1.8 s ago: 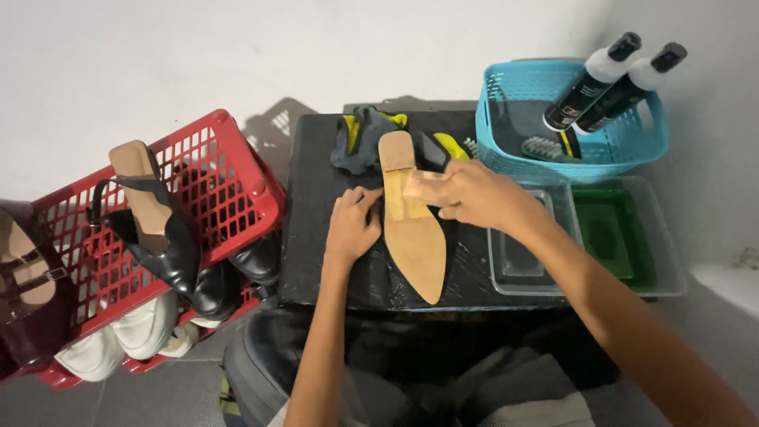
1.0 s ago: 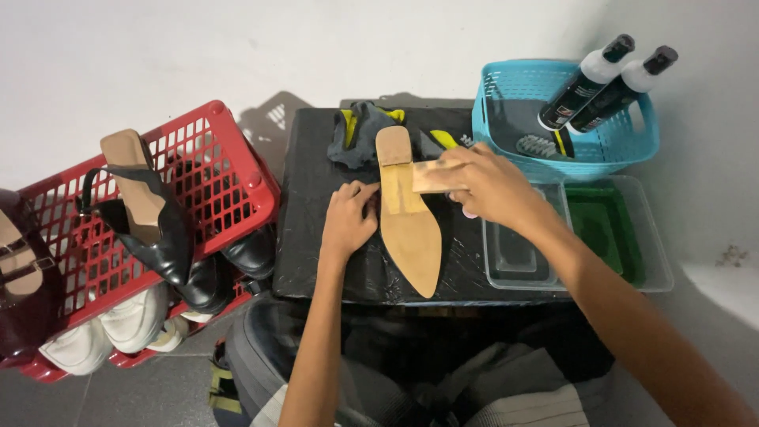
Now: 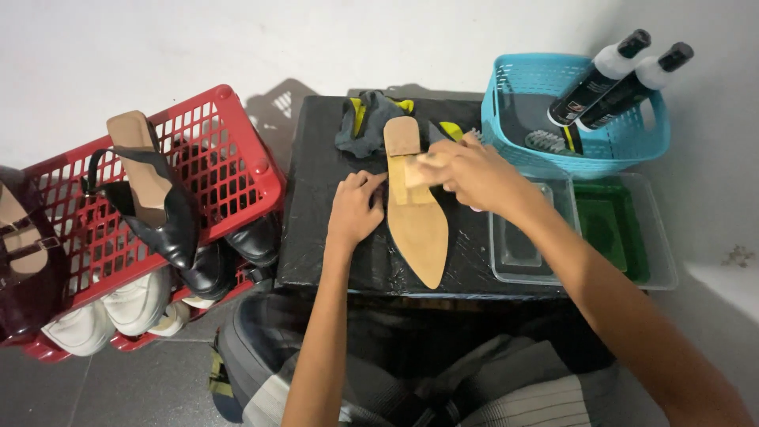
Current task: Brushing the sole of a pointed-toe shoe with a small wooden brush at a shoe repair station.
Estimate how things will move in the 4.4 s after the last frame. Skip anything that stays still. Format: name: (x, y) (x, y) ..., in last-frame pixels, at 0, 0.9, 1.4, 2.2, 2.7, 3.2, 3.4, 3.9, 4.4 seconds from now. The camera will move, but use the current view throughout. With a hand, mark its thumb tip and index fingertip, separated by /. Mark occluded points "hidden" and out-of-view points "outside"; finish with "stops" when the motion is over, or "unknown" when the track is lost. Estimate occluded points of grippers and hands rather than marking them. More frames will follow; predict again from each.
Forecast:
small wooden brush: (435, 170) (419, 169) (422, 163) (422, 167) (416, 168) (409, 188) (414, 175) (423, 169) (416, 176)
right hand: (436, 199)/(443, 184) (426, 204)/(424, 184) (425, 199)/(424, 172) (427, 194)/(428, 190) (419, 197)/(423, 170) (412, 219)/(415, 191) (418, 199)/(423, 174) (427, 193)/(407, 173) (397, 202)/(415, 179)

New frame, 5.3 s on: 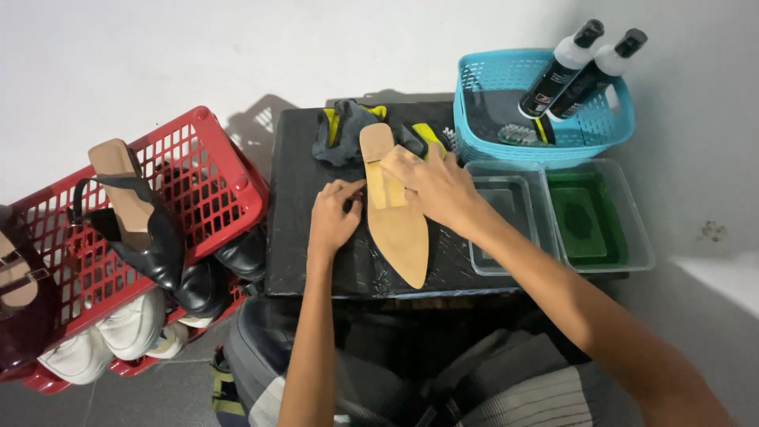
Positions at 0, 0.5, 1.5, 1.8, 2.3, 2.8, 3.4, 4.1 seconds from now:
small wooden brush: (406, 170) (412, 185) (409, 176) (412, 187) (408, 182) (407, 179) (404, 179) (400, 179)
right hand: (400, 185)/(413, 154) (412, 222)/(426, 188) (418, 205)/(418, 182) (433, 220)/(414, 200) (422, 213)/(413, 170) (418, 210)/(413, 165) (418, 206)/(402, 173) (418, 203)/(409, 173)

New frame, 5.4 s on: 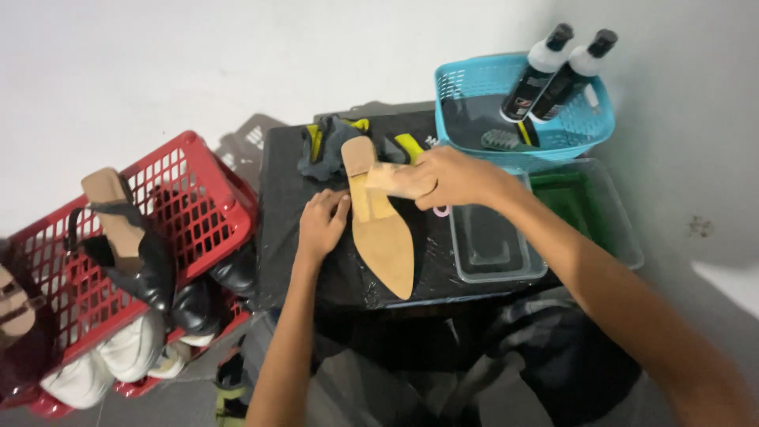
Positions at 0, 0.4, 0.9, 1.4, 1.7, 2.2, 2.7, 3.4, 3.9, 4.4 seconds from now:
small wooden brush: (400, 181) (391, 187) (393, 159) (381, 181) (368, 190) (388, 181) (387, 191) (389, 186) (393, 191) (396, 179)
right hand: (419, 210)/(422, 185) (401, 204)/(388, 176) (403, 172)/(396, 134) (393, 191)/(394, 156) (383, 199)/(384, 155) (404, 210)/(390, 177) (406, 211)/(396, 194) (408, 211)/(398, 196) (406, 211)/(393, 191) (412, 205)/(404, 188)

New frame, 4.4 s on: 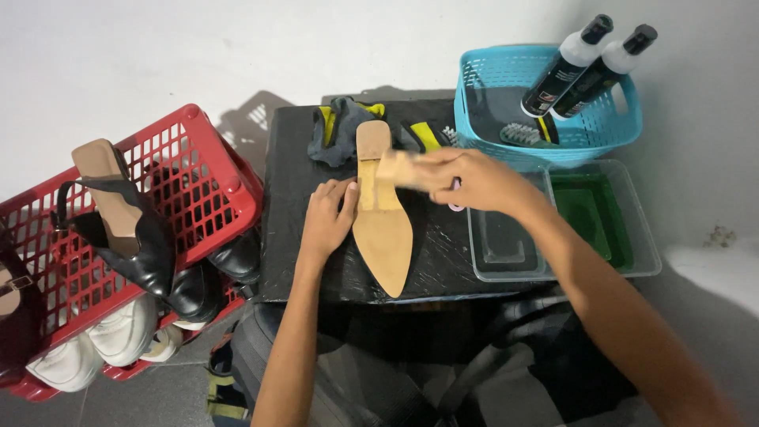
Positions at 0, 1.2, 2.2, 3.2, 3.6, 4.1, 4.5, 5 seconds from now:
small wooden brush: (415, 172) (412, 184) (402, 171) (401, 171) (389, 181) (392, 174) (385, 191) (382, 194)
left hand: (355, 184)/(361, 181) (353, 186)/(359, 181) (353, 186)/(360, 180) (350, 187)/(358, 181) (349, 187)/(356, 176) (345, 194)/(355, 180) stops
right hand: (431, 200)/(423, 182) (430, 205)/(419, 185) (413, 188)/(411, 189) (418, 195)/(401, 182) (405, 205)/(393, 183) (406, 203)/(405, 191) (403, 208)/(388, 193) (402, 214)/(387, 201)

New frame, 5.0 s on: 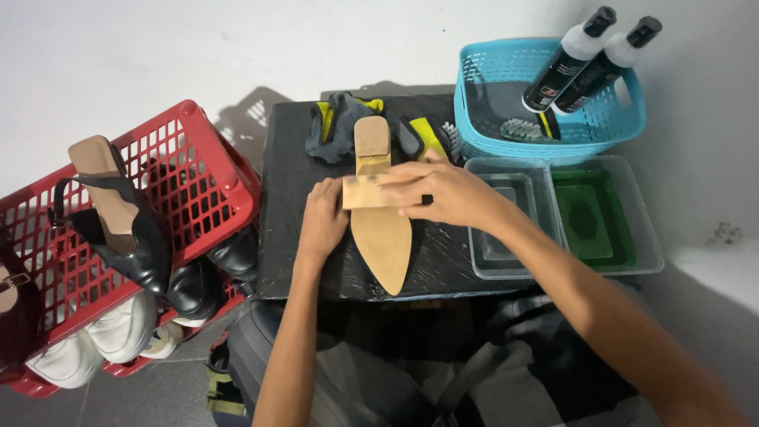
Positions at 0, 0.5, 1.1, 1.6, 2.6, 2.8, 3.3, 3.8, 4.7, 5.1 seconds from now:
small wooden brush: (381, 191) (388, 177) (383, 188) (389, 169) (385, 177) (385, 186) (397, 169) (408, 168) (417, 186) (418, 177)
left hand: (344, 196)/(354, 183) (344, 191)/(354, 179) (343, 196)/(353, 183) (343, 197)/(353, 182) (344, 195)/(354, 181) (345, 195)/(354, 180) (343, 192)/(354, 179) (342, 192)/(356, 175) (355, 183)/(360, 179) (353, 181)/(358, 179)
right hand: (401, 211)/(385, 198) (408, 198)/(393, 190) (402, 201)/(379, 191) (410, 185)/(398, 173) (405, 203)/(403, 190) (402, 209)/(398, 193) (421, 191)/(403, 177) (425, 196)/(426, 187) (431, 216)/(410, 182) (432, 206)/(441, 194)

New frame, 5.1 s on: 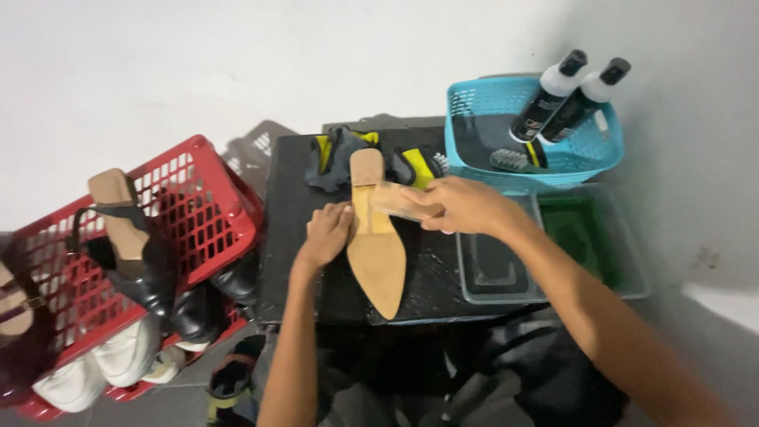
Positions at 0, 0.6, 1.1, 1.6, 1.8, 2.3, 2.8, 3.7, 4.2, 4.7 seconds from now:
right hand: (420, 230)/(429, 219) (411, 222)/(421, 206) (416, 230)/(411, 200) (413, 226)/(406, 193) (427, 216)/(411, 185) (421, 219)/(400, 202) (431, 218)/(408, 213) (409, 203)/(411, 201) (422, 217)/(412, 198) (425, 206)/(424, 196)

